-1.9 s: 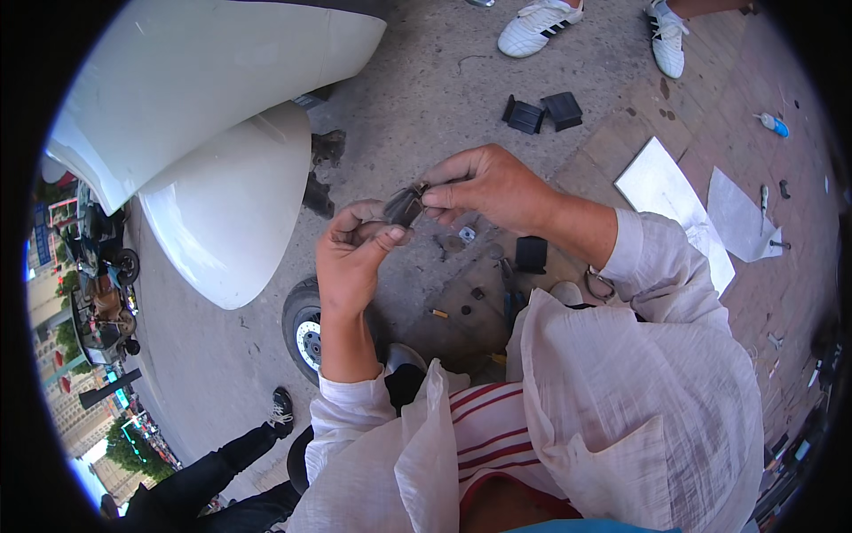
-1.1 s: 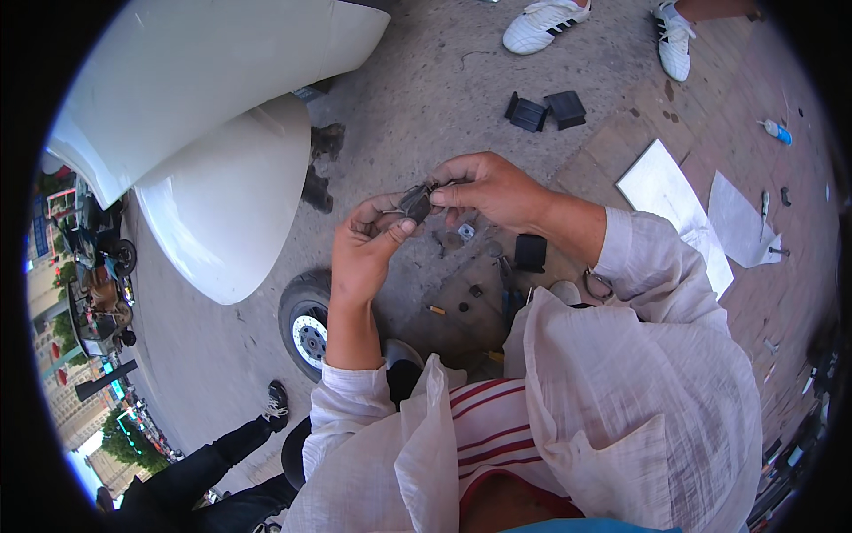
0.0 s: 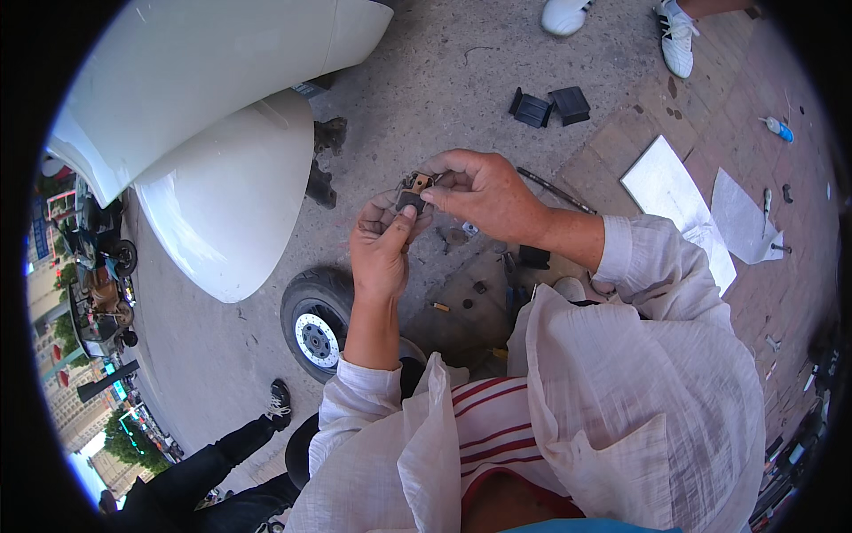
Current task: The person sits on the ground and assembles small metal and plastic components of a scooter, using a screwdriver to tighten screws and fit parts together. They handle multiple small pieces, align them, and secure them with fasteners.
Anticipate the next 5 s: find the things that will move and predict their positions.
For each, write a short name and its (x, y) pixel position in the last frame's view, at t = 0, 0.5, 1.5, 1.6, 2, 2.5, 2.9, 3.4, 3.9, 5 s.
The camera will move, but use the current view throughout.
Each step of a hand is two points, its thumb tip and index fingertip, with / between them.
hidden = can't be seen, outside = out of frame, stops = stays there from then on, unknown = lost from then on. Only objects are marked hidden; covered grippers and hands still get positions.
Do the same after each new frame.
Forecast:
pair of dark brake pads: (410, 201) (434, 216) (364, 239) (369, 245) (363, 250) (396, 214) (396, 219) (396, 221) (385, 214) (396, 209)
brass spring clip: (421, 181) (446, 200) (537, 143) stops
dark rusty spring clip: hidden (422, 187) (422, 187) (422, 187) (411, 183) (413, 190) (411, 200) (416, 202) (424, 183) (515, 183)
left hand: (408, 211)/(406, 197) (421, 225)/(423, 219) (361, 248)/(362, 241) (368, 255)/(369, 245) (362, 262)/(362, 254) (392, 229)/(385, 221) (394, 233)/(386, 221) (396, 234)/(386, 223) (381, 227)/(379, 222) (391, 220)/(390, 218)
right hand: (432, 198)/(427, 187) (454, 205)/(449, 201) (478, 169)/(466, 154) (451, 184)/(434, 176) (412, 181)/(408, 182) (422, 185)/(411, 189) (422, 197)/(411, 198) (429, 200)/(418, 200) (435, 175)/(425, 188) (530, 162)/(541, 148)

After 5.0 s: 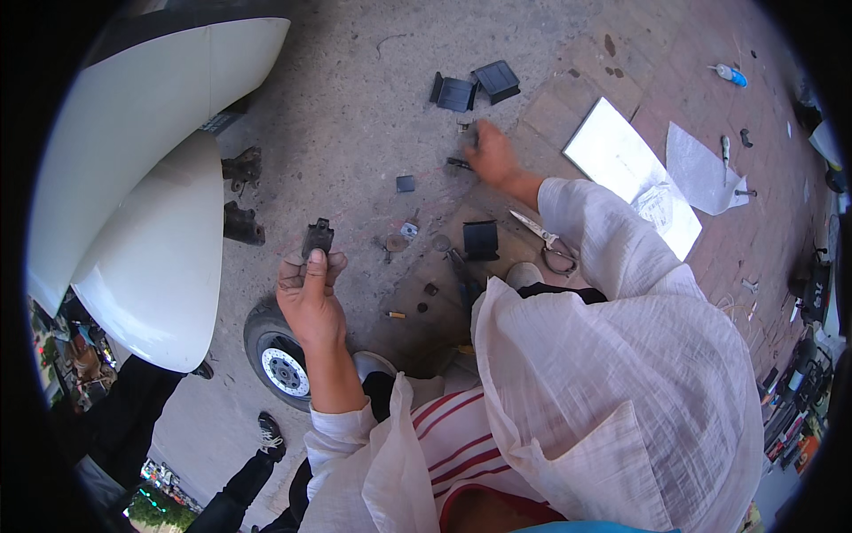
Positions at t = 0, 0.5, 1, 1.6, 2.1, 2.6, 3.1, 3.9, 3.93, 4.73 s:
pair of dark brake pads: (318, 240) (324, 236) (342, 231) (332, 236) (331, 240) (335, 251) (330, 256) stops
brass spring clip: (465, 128) (431, 139) (371, 188) (333, 223) (336, 227) (341, 239) (340, 242) (328, 244) stops
left hand: (314, 253)/(314, 251) (322, 249)/(319, 243) (338, 245)/(337, 240) (327, 250)/(331, 246) (329, 253)/(320, 242) (337, 272)/(323, 257) (340, 271)/(323, 260) (335, 267)/(323, 254) (334, 267)/(323, 254) (336, 268)/(322, 262)
right hand: (462, 149)/(472, 132) (435, 142)/(435, 136) (388, 200)/(391, 176) (363, 233)/(358, 209) (355, 227)/(350, 218) (356, 236)/(350, 234) (358, 257)/(347, 238) (353, 247)/(340, 236) (353, 247)/(341, 237) (352, 235)/(339, 228)

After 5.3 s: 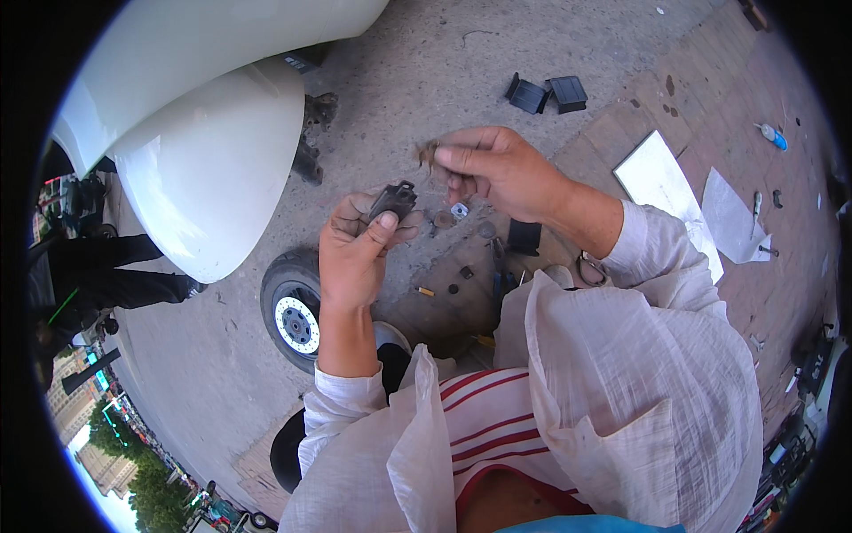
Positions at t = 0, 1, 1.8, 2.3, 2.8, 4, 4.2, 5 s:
brass spring clip: (426, 155) (411, 179) (425, 185) (418, 183) (413, 189) (419, 197) (417, 199) (417, 172)
left hand: (391, 215)/(386, 201) (392, 206)/(382, 196) (392, 221)/(388, 200) (395, 219)/(384, 201) (383, 220)/(383, 202) (383, 230)/(379, 211) (383, 229)/(380, 208) (384, 205)/(378, 182)
right hand: (445, 157)/(426, 164) (428, 182)/(417, 181) (434, 195)/(421, 186) (431, 195)/(417, 174) (422, 205)/(405, 197) (432, 209)/(420, 193) (429, 216)/(419, 199) (424, 192)/(420, 178)

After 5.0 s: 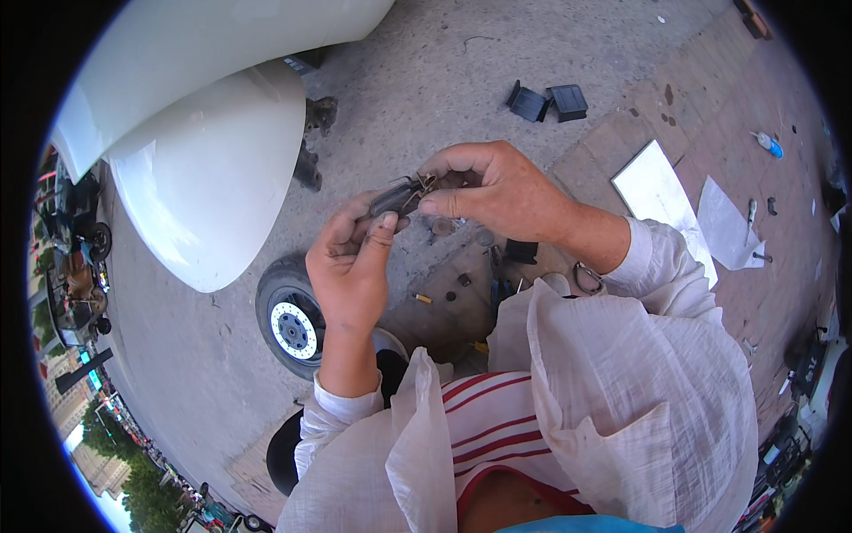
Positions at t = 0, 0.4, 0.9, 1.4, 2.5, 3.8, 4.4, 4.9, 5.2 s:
pair of dark brake pads: (394, 200) (406, 203) (412, 205) (413, 206) (410, 202) stops
left hand: (390, 217)/(383, 193) (396, 211)/(396, 197) (403, 214)/(404, 201) (410, 219)/(404, 196) (404, 220)/(393, 196) (413, 207)/(413, 191) (409, 208)/(407, 193) (409, 208)/(409, 192) (408, 208)/(403, 185)
right hand: (431, 205)/(426, 190) (437, 185)/(428, 197) (436, 199)/(432, 199) (443, 206)/(444, 195) (443, 208)/(433, 185) (440, 199)/(438, 190) stops

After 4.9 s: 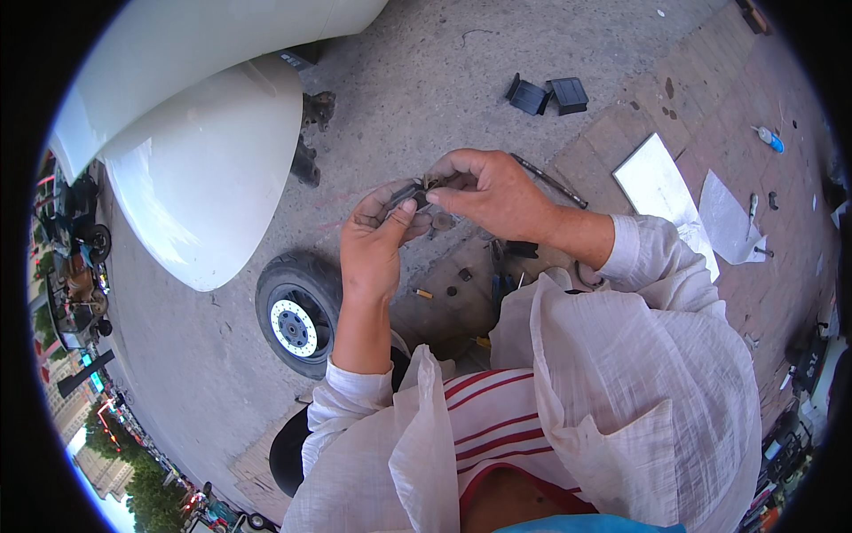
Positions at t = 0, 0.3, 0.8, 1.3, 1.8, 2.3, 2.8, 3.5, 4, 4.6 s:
pair of dark brake pads: (405, 199) (404, 196) (391, 190) (393, 189) (398, 191) (398, 199) (374, 201) (371, 210) (397, 204) (411, 206)
brass spring clip: (423, 184) (421, 184) (412, 176) (415, 175) (415, 179) (403, 182) (373, 186) (365, 191) (400, 187) (418, 193)
small metal retaining pin: hidden hidden hidden hidden hidden hidden hidden (449, 163) (420, 174) (426, 184)
left hand: (409, 201)/(409, 185) (409, 201)/(403, 179) (395, 193)/(388, 171) (402, 194)/(393, 170) (405, 195)/(400, 174) (391, 194)/(396, 184) (356, 194)/(365, 195) (347, 204)/(362, 198) (376, 190)/(389, 193) (389, 194)/(406, 194)
right hand: (438, 198)/(435, 186) (438, 197)/(439, 188) (422, 195)/(425, 181) (426, 192)/(426, 182) (428, 194)/(427, 181) (424, 188)/(426, 186) (480, 206)/(465, 198) (456, 177)/(452, 172) (432, 177)/(427, 170) (437, 184)/(429, 183)

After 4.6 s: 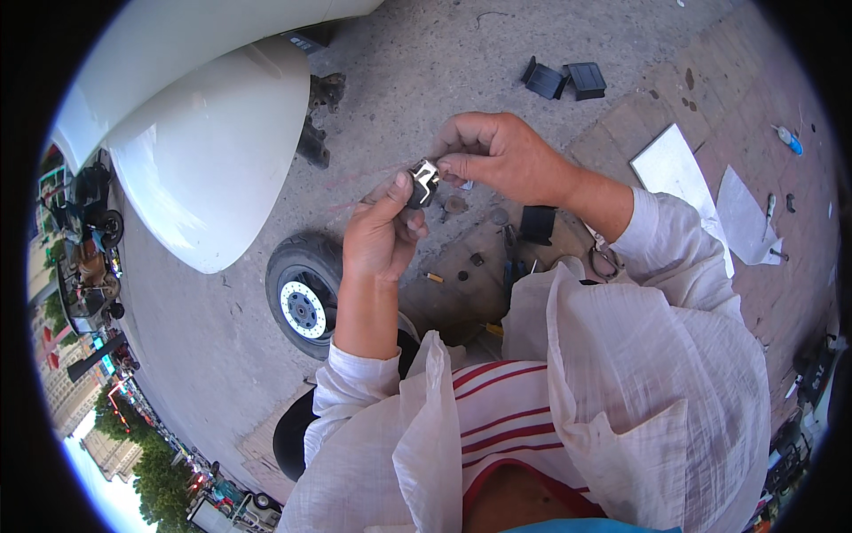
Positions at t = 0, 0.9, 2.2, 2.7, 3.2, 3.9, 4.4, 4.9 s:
pair of dark brake pads: (419, 188) (399, 225) (121, 257) (189, 395) (232, 446) (244, 399) (184, 371) (189, 379)
brass spring clip: (426, 175) (400, 218) (105, 258) (178, 401) (225, 452) (239, 403) (174, 375) (180, 382)
scooter wheel with brake disc: (309, 298) (309, 298) (309, 298) (309, 298) (309, 298) (301, 305) (239, 339) (255, 339)
left hand: (396, 175)/(414, 175) (387, 210)/(408, 190) (99, 288)/(97, 273) unknown
right hand: (445, 165)/(437, 164) (436, 213)/(423, 202) unknown

